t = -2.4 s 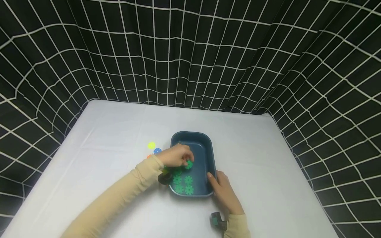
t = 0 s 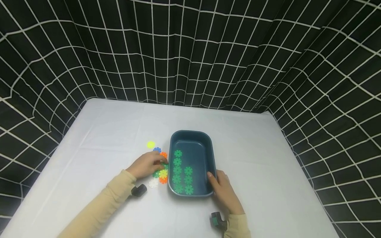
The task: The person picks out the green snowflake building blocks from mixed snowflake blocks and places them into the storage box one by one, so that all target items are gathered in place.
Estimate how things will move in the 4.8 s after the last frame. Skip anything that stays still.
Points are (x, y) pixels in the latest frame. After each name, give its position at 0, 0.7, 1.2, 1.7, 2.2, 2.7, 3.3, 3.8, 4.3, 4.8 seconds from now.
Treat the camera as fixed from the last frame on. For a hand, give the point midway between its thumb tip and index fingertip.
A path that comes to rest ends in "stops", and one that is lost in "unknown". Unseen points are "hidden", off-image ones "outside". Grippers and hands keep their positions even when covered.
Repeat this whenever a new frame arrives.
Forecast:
green snowflake block: (166, 167) (165, 166) (164, 163) (172, 138) (188, 149) (187, 159) (188, 162) stops
left hand: (169, 167) (170, 167) (168, 162) (176, 137) (192, 147) (193, 158) (194, 164) (194, 166) (189, 146) (163, 170)

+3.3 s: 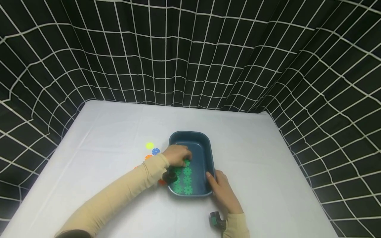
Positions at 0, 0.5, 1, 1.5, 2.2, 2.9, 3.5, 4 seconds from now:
green snowflake block: (155, 175) (155, 175) (155, 175) (155, 175) (154, 174) (168, 140) (186, 150) (185, 155)
left hand: (192, 164) (193, 166) (188, 146) (162, 170) (159, 175) (173, 140) (192, 149) (192, 153)

